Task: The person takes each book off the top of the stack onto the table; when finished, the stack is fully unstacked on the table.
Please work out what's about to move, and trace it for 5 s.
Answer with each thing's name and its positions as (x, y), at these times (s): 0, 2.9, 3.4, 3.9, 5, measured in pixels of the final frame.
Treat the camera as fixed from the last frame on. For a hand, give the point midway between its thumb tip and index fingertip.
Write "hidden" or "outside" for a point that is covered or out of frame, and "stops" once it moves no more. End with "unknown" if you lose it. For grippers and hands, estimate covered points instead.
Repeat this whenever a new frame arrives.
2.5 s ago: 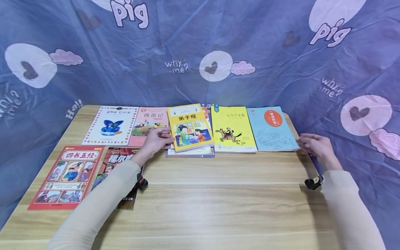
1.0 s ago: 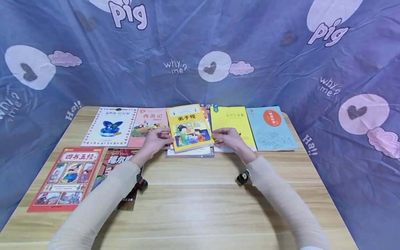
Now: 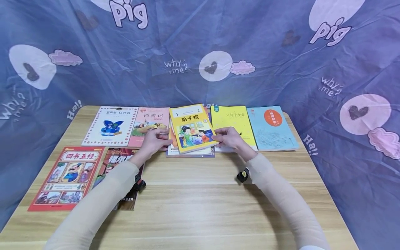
golden yellow Di Zi Gui book: (193, 128) hidden hidden hidden (290, 180)

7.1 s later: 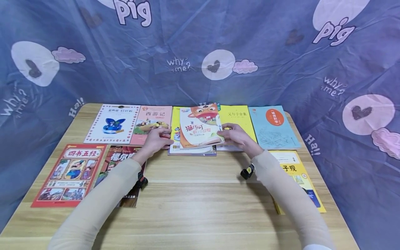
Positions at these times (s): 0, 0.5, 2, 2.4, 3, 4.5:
white book with orange cartoon cat: (201, 126) (216, 130) hidden hidden (246, 187) (244, 188)
right hand: (222, 130) (238, 136) unknown

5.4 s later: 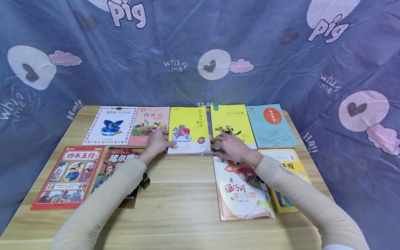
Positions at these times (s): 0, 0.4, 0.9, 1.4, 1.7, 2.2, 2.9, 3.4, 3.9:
yellow world mythology book: (189, 129) (189, 129) (191, 129) (189, 131) (184, 135) (174, 150) (173, 174) (175, 177) (180, 186)
left hand: (174, 138) (176, 139) (178, 139) (175, 140) (168, 143) (156, 161) (154, 187) (158, 180) (162, 188)

